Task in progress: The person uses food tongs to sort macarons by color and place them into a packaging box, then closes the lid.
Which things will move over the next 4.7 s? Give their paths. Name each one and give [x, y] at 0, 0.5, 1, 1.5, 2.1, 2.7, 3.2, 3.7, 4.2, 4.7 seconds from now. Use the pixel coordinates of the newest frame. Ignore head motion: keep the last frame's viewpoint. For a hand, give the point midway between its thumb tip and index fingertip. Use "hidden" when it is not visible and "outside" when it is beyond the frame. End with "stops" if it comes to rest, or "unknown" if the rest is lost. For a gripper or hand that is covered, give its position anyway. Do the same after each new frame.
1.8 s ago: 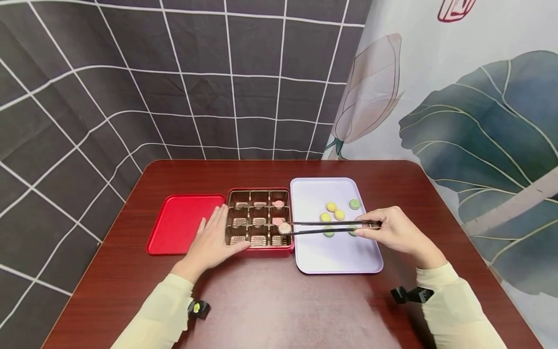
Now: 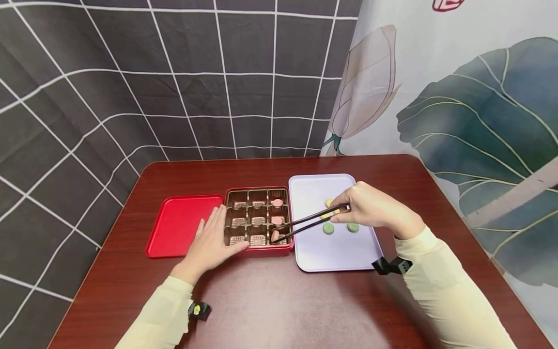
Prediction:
metal food tongs: [312, 220] [312, 220] [317, 219] [337, 214] [360, 214] [378, 213] [386, 218] [383, 221] stops
right hand: [336, 220] [336, 220] [343, 221] [365, 217] [387, 222] [407, 224] [412, 228] [409, 233] stops

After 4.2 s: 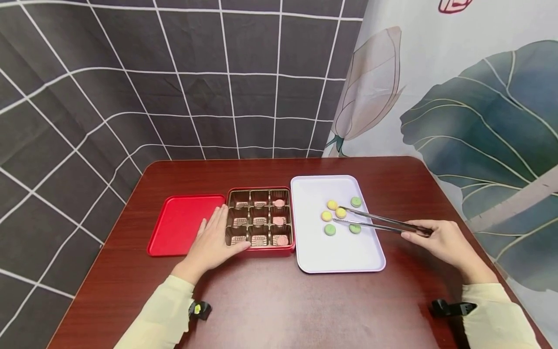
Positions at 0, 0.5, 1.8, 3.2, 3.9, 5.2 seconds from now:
metal food tongs: [384, 223] [385, 224] [370, 213] [309, 196] [296, 196] [292, 192]
yellow macaron: [341, 212] [340, 213] [323, 203] [266, 196] [259, 199] [258, 204]
right hand: [410, 233] [411, 234] [397, 222] [335, 199] [321, 197] [315, 191]

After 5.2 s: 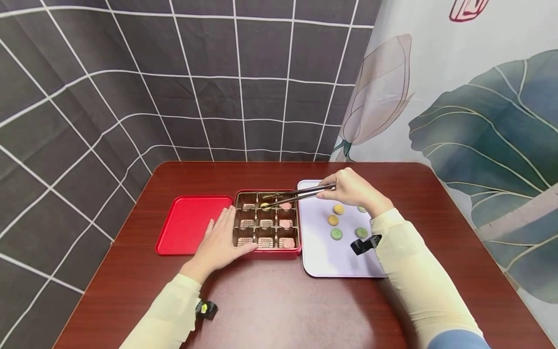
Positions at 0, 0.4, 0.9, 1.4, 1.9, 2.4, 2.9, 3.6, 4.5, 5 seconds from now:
metal food tongs: [299, 195] [300, 195] [311, 200] [316, 202] [319, 203] [337, 202] [366, 208] [383, 216] [381, 221] [381, 220]
right hand: [322, 195] [324, 195] [338, 204] [338, 207] [342, 209] [362, 209] [389, 217] [407, 227] [404, 231] [403, 231]

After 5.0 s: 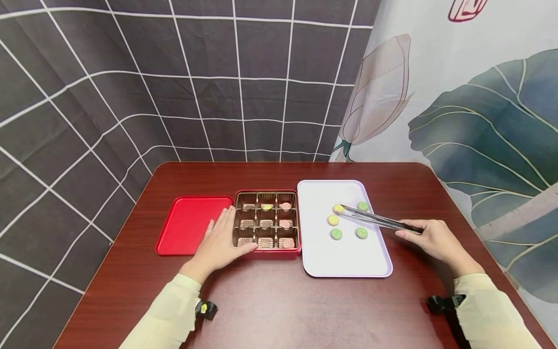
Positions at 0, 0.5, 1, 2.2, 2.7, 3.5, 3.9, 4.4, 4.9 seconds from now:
metal food tongs: [381, 220] [381, 221] [381, 219] [344, 208] [318, 213] [305, 215] [301, 215] stops
yellow macaron: [338, 208] [340, 209] [340, 207] [302, 199] [277, 209] [267, 217] [265, 219] [262, 220] [266, 224]
right hand: [403, 231] [403, 231] [404, 230] [369, 218] [342, 221] [330, 222] [326, 221] [321, 217] [323, 216]

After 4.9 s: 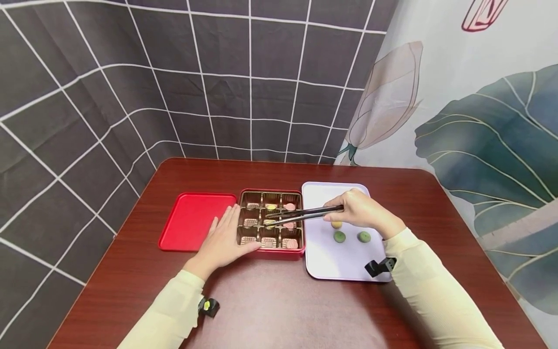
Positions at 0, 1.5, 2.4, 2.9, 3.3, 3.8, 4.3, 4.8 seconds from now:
metal food tongs: [303, 214] [373, 218] [381, 229] stops
right hand: [328, 218] [398, 228] [407, 239] stops

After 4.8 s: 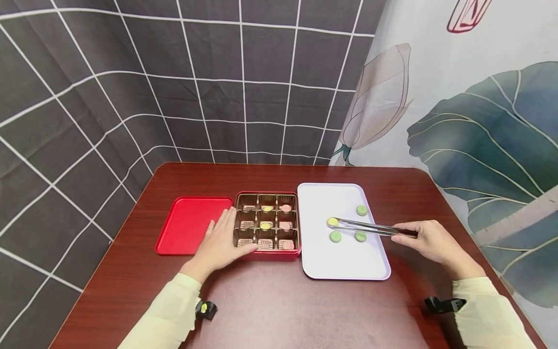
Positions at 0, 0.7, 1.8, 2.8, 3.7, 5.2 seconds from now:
metal food tongs: [374, 228] [373, 226] [357, 223] [310, 232] [299, 231] [307, 230]
yellow macaron: [332, 221] [332, 219] [312, 218] [269, 236] [263, 239] [266, 244]
right hand: [398, 237] [398, 235] [383, 231] [336, 237] [322, 232] [331, 230]

